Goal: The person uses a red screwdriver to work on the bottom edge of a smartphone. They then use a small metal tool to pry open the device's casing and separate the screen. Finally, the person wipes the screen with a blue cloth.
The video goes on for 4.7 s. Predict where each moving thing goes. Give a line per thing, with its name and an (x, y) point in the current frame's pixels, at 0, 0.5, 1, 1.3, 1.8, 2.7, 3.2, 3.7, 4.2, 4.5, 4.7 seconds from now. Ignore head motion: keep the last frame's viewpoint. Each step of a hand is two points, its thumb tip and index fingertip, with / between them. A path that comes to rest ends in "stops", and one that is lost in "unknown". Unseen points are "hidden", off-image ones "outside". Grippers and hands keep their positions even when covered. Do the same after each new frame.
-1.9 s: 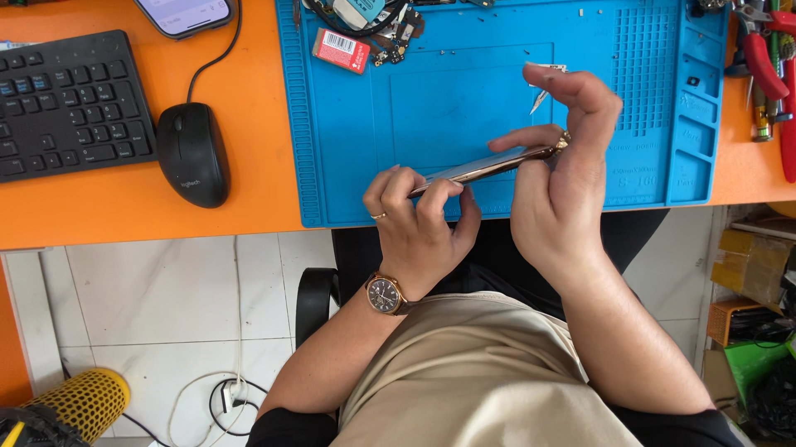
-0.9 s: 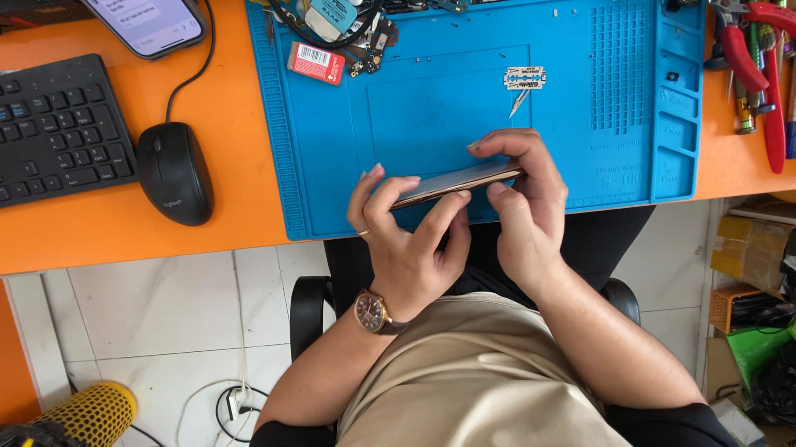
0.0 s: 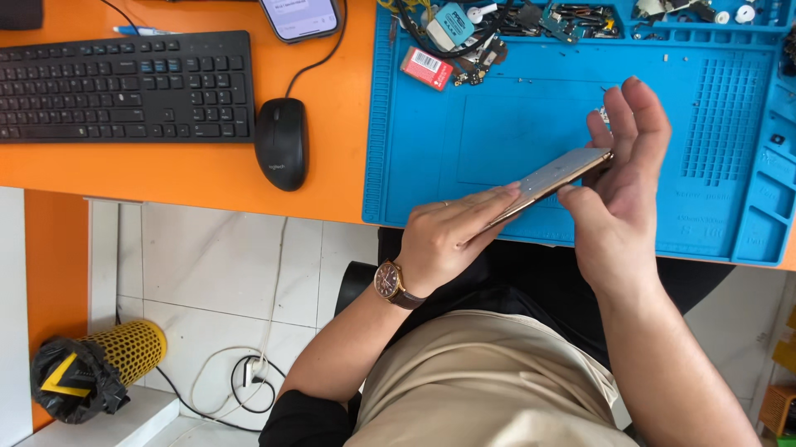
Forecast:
gold smartphone: (541, 189) (541, 182) (544, 175) (532, 180) (531, 182) (538, 182) (544, 180) (553, 181) (557, 149) (514, 131) (508, 136)
left hand: (504, 221)/(517, 200) (505, 218)/(517, 192) (509, 224)/(521, 191) (504, 260)/(512, 181) (448, 66)/outside outside outside (526, 129)/(482, 54) (568, 171)/(555, 105) (524, 157)/(529, 72) (514, 165)/(519, 80)
right hand: (570, 198)/(628, 97) (516, 218)/(640, 129) (490, 217)/(633, 138) (496, 226)/(614, 126) (501, 228)/(618, 133) (503, 233)/(618, 134) (506, 234)/(619, 132) (510, 231)/(639, 144) (492, 234)/(615, 144) (492, 230)/(552, 114) (487, 234)/(521, 124)

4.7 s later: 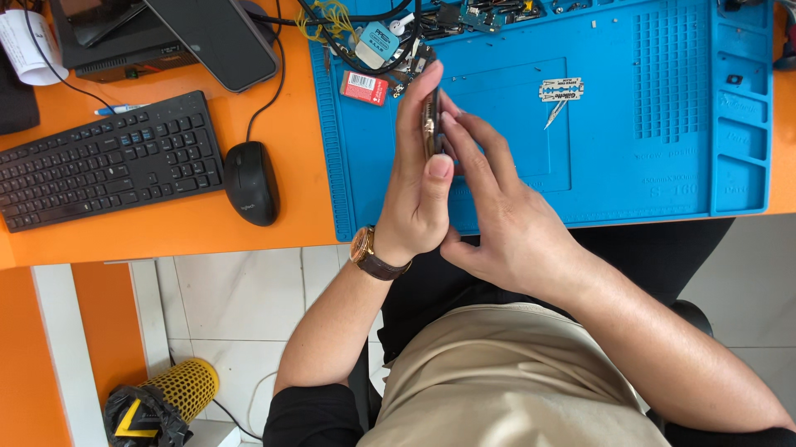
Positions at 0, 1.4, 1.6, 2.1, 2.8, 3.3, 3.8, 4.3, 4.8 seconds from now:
gold smartphone: (434, 139) (488, 186) (496, 187) (492, 189) (485, 208) (481, 211) (495, 219) (502, 220) (512, 222)
left hand: (435, 169)/(432, 85) (433, 217)/(508, 125) (481, 272)/(510, 132) (531, 250)/(509, 143) (527, 242)/(494, 159) (523, 220)/(491, 166) (526, 228)/(510, 176) (530, 225)/(517, 174) (527, 218)/(528, 171)
right hand: (444, 234)/(446, 125) (492, 220)/(582, 89) (513, 208)/(604, 65) (526, 194)/(498, 185) (509, 250)/(498, 223) (502, 242)/(487, 234) (514, 285)/(510, 248) (529, 264)/(522, 245) (542, 253)/(539, 257)

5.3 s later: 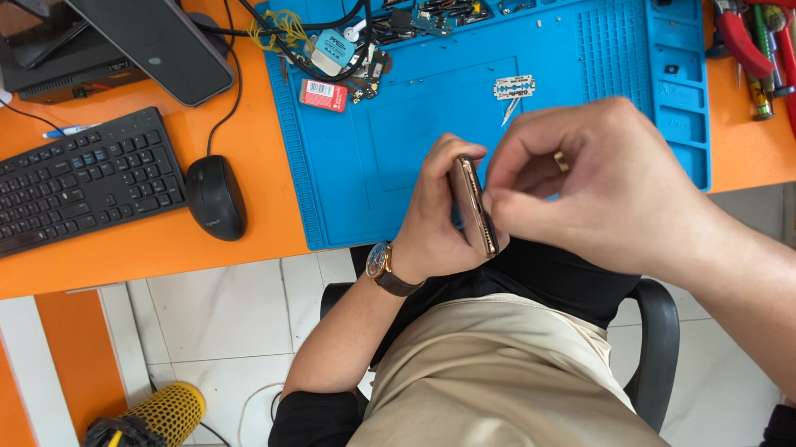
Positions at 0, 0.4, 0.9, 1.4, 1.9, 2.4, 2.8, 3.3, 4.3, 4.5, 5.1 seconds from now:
gold smartphone: (474, 207) (467, 209) (478, 205) (476, 212) (483, 251) (435, 190) (424, 195) (418, 201) stops
left hand: (496, 205)/(483, 157) (489, 221)/(472, 161) (490, 214)/(480, 160) (480, 216)/(478, 159) (476, 229)/(493, 207) (524, 283)/(516, 181) (414, 169)/(388, 148) (406, 170)/(379, 163) (397, 165)/(386, 165) stops
right hand: (501, 198)/(496, 208) (494, 194)/(495, 203) (503, 172)/(480, 156) (490, 164)/(469, 172) (519, 248)/(519, 256) (520, 231)/(511, 233) (498, 237)/(494, 241) (480, 237)/(483, 248) (462, 218)/(470, 229) stops

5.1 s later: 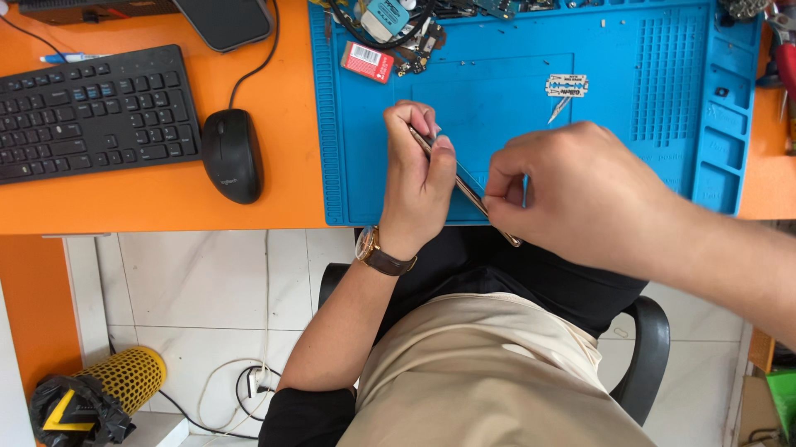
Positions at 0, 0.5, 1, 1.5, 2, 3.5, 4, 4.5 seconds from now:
gold smartphone: (464, 186) (467, 186) (476, 131) (468, 110) (420, 85) (453, 161) (446, 162) (405, 139)
left hand: (440, 142)/(429, 141) (450, 145)/(432, 135) (482, 113)/(396, 36) (500, 124)/(491, 79) (443, 68)/(414, 36) (481, 161)/(434, 135) (472, 162)/(426, 134) (390, 147)/(357, 66)
right hand: (507, 203)/(509, 225) (497, 206)/(505, 225) (504, 163)/(510, 183) (504, 178)/(506, 195) (492, 214)/(491, 217) (647, 254)/(695, 216) (626, 239)/(679, 205) (576, 224)/(577, 202)

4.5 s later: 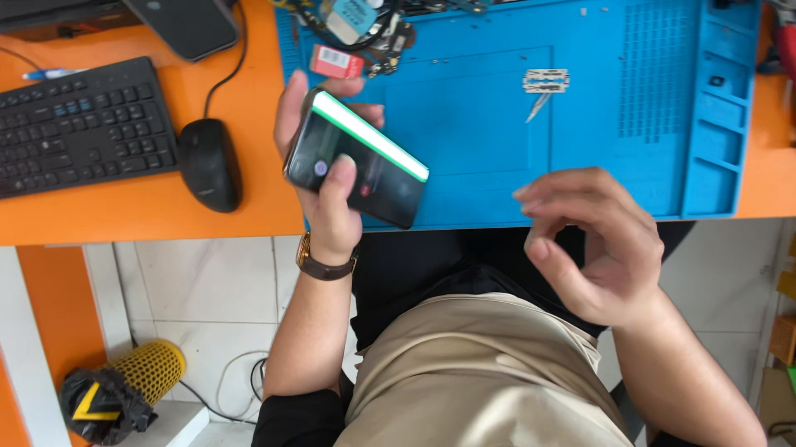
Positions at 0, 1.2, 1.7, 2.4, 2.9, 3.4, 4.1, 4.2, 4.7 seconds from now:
gold smartphone: (358, 159) (501, 162) (509, 189) (486, 209) (476, 208) (540, 146) (371, 231) (395, 245) (422, 260)
light blue flat pry tool: (351, 19) (351, 19) (351, 19) (351, 19) (351, 19) (351, 19) (351, 19) (351, 19) (364, 44)
left hand: (341, 169)/(305, 89) (413, 176)/(387, 130) (492, 248)/(498, 212) (463, 224)/(504, 201) (449, 221)/(488, 205) (441, 231)/(414, 120) (297, 237)/(398, 175) (332, 229)/(442, 194) (375, 242)/(477, 235)
right hand: (538, 241)/(538, 218) (588, 194)/(612, 159) (564, 208)/(565, 195) (519, 221)/(518, 201) (505, 212)/(509, 199) (652, 153)/(655, 135) (496, 174)/(484, 166) (465, 150)/(457, 140) (391, 20)/(346, 1)

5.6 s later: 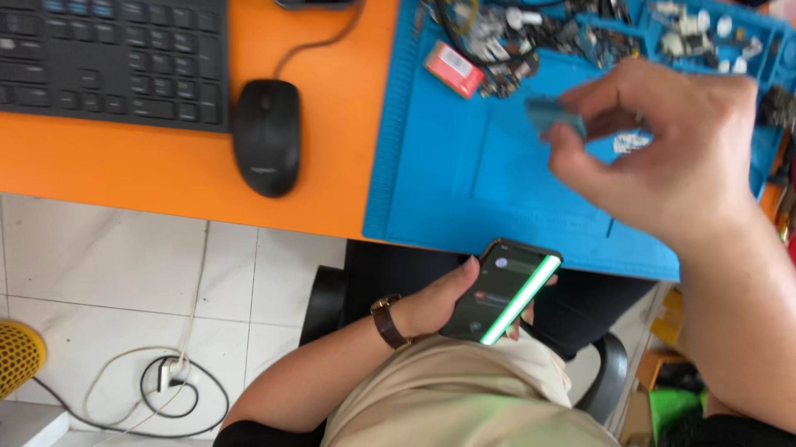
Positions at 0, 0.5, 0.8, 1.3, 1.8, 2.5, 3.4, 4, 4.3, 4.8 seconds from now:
gold smartphone: (501, 292) (516, 291) (515, 291) (514, 291) (516, 292) (515, 293) (519, 293) (518, 295) (512, 295) (476, 241)
light blue flat pry tool: (555, 118) (642, 227) (632, 238) (619, 238) (618, 239) (590, 249) (580, 252) (599, 258) (688, 228) (614, 167)
left hand: (471, 262)/(549, 279) (493, 262)/(551, 293) (491, 264)/(542, 282) (492, 265)/(542, 280) (493, 264)/(544, 284) (493, 262)/(543, 297) (498, 261)/(548, 304) (495, 256)/(546, 309) (486, 265)/(547, 286) (429, 265)/(521, 206)
right hand: (557, 129)/(573, 120) (599, 242)/(600, 234) (583, 255)/(579, 245) (572, 258)/(567, 245) (573, 259)/(571, 247) (559, 267)/(571, 260) (556, 262)/(560, 256) (547, 254)/(561, 258) (622, 228)/(615, 219) (585, 172)/(573, 149)

